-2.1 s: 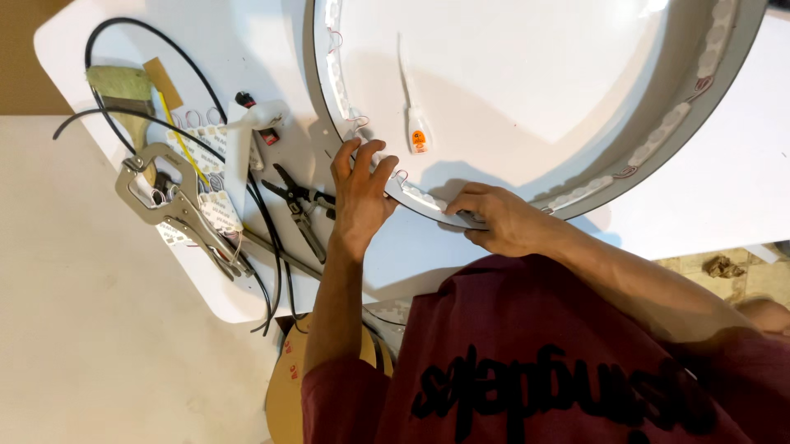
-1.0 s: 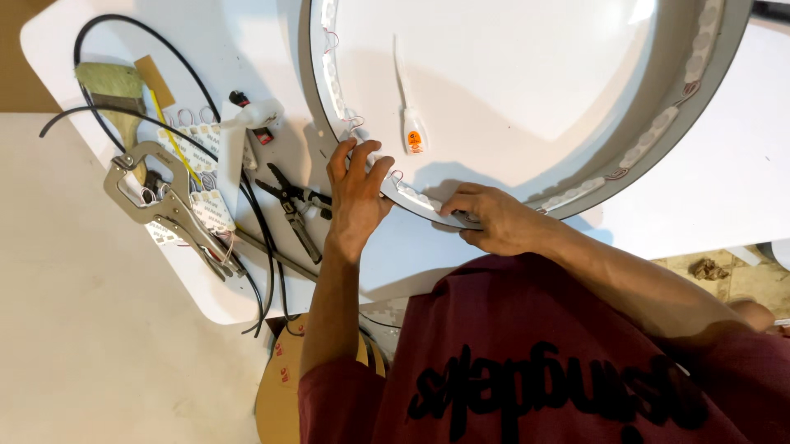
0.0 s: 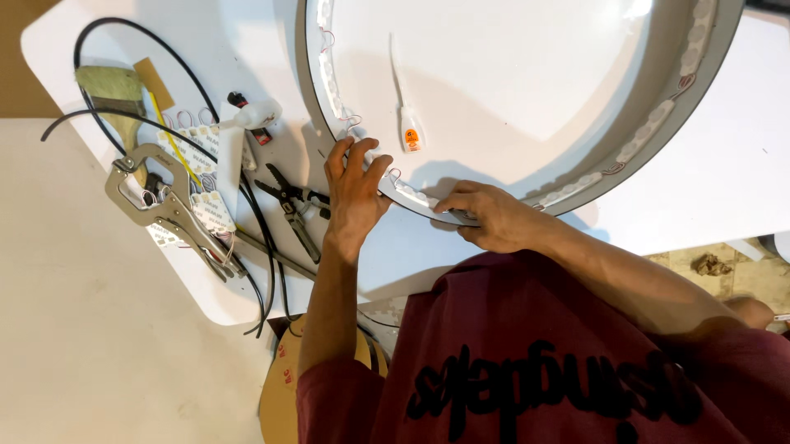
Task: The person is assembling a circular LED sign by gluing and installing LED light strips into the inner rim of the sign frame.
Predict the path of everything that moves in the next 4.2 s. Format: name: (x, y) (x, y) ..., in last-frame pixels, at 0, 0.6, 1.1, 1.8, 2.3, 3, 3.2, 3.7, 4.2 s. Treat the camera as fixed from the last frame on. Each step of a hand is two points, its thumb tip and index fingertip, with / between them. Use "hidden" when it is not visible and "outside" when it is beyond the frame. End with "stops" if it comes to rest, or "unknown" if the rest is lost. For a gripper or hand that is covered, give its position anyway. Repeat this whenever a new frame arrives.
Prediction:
round grey-rimmed sign frame lined with LED modules: (518, 84) (518, 84) (518, 84) (518, 84) (518, 84) (518, 84) (518, 82) (482, 79) (475, 93)
left hand: (393, 179)/(389, 162) (396, 176)/(390, 163) (395, 174)/(390, 161) (393, 174)/(388, 162) (391, 176)/(389, 168) (390, 178)/(388, 174) (386, 175)/(387, 179) (414, 192)/(418, 202) (415, 204)/(424, 206)
right hand: (464, 231)/(437, 214) (464, 232)/(439, 212) (463, 232)/(437, 211) (463, 230)/(438, 210) (464, 232)/(438, 211) (461, 233)/(438, 211) (437, 214)/(430, 192) (434, 194)/(441, 191) (438, 204)/(425, 213)

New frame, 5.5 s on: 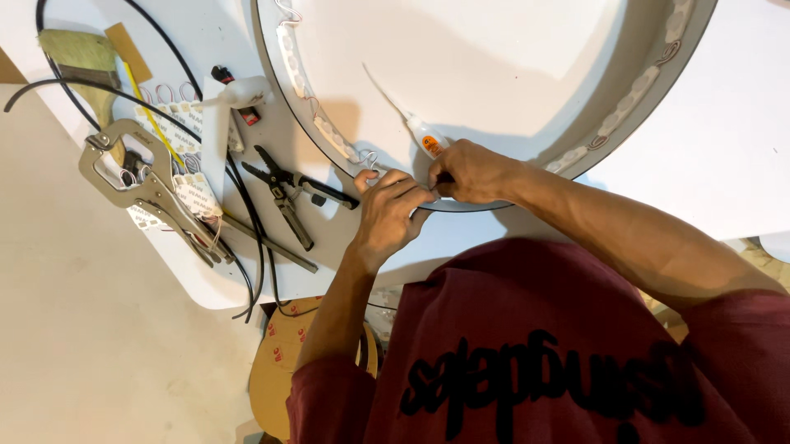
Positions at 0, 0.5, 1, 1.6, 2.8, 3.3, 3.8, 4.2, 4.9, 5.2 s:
left hand: (431, 202)/(431, 202) (430, 200)/(428, 206) (433, 202)/(432, 202) (427, 206)/(426, 194) (427, 203)/(423, 187) (424, 203)/(423, 190) (426, 203)/(421, 193) (428, 202)/(422, 194) (430, 199)/(426, 198) (428, 201)/(427, 200)

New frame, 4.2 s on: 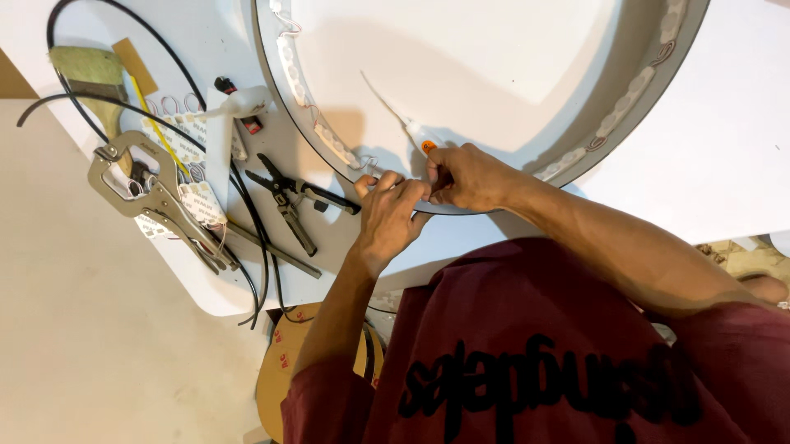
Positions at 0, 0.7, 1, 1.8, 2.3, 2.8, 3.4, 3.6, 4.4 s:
small white glue bottle with orange label and long nozzle: (421, 139) (421, 139) (421, 139) (424, 147) (558, 140) (512, 163) (497, 169) (525, 138) (417, 132)
right hand: (432, 200)/(433, 186) (436, 200)/(435, 187) (438, 201)/(435, 186) (439, 160)/(438, 136) (573, 150)/(552, 130) (519, 168)/(504, 153) (503, 176)/(488, 166) (536, 148)/(525, 141) (434, 145)/(427, 124)

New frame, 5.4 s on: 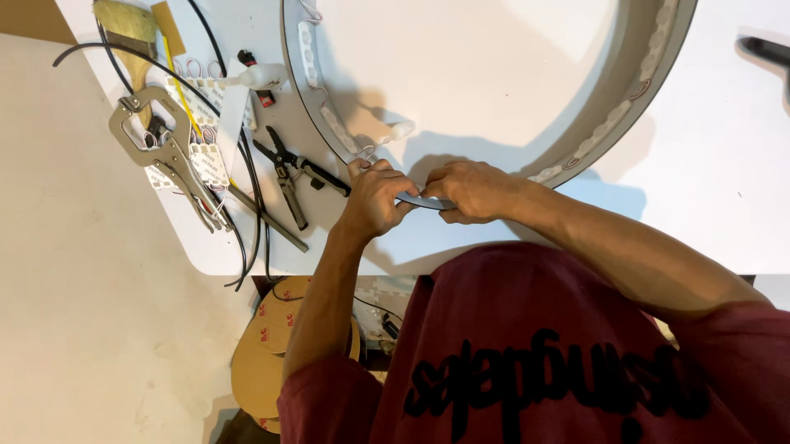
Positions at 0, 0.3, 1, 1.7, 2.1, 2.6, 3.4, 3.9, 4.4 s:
left hand: (411, 201)/(412, 198) (411, 205)/(411, 198) (426, 221)/(416, 194) (409, 216)/(404, 176) (407, 205)/(414, 195) (411, 206)/(412, 197) (410, 204)/(413, 197) (411, 204)/(410, 198) (423, 210)/(416, 199)
right hand: (442, 214)/(424, 198) (438, 219)/(422, 196) (424, 187)/(424, 188) (425, 186)/(424, 183) (431, 196)/(421, 198) (430, 198)/(416, 199) (420, 197)/(420, 195) stops

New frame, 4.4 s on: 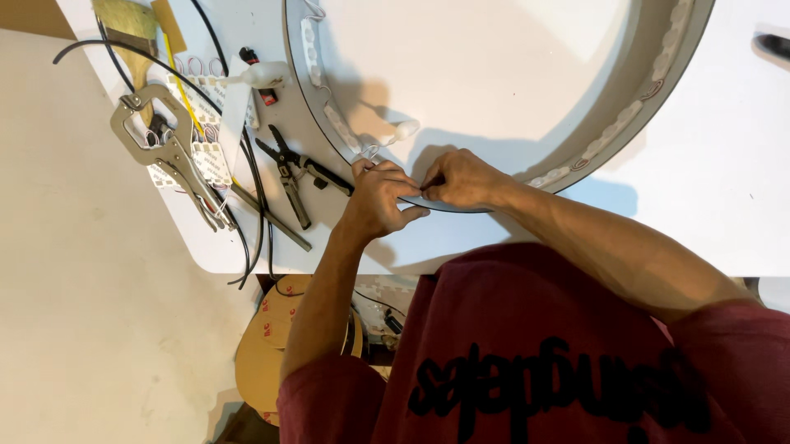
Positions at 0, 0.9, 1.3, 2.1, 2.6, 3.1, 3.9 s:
left hand: (427, 210)/(420, 199) (426, 216)/(416, 196) (419, 212)/(409, 187) (408, 204)/(415, 186) (410, 203)/(417, 178) (409, 205)/(413, 183) (414, 204)/(416, 197)

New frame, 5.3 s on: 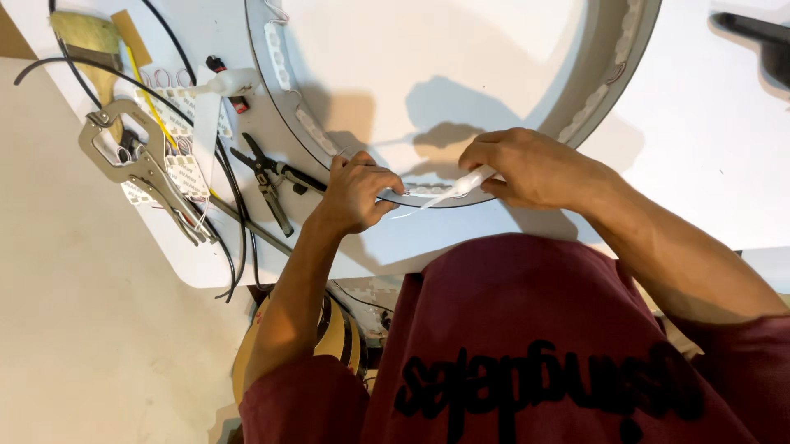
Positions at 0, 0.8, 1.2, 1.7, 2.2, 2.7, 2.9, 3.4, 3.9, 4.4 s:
small white glue bottle with orange label and long nozzle: (476, 179) (450, 182) (447, 182) (447, 183) (446, 181) (442, 118) (404, 124) (394, 136) stops
left hand: (394, 203)/(397, 196) (391, 204)/(396, 197) (391, 204)/(395, 197) (392, 203)/(396, 197) (392, 204)/(396, 196) (393, 204)/(399, 196) (390, 204)/(396, 196) (389, 203)/(395, 197) (390, 203)/(394, 189) (390, 202)/(399, 180)
right hand: (486, 184)/(467, 172) (472, 174)/(457, 182) (470, 174)/(457, 180) (467, 172)/(457, 179) (469, 171)/(454, 180) (440, 130)/(418, 92) (408, 134)/(396, 120) (416, 190)/(418, 173) (428, 213)/(407, 194) (428, 213)/(408, 198)

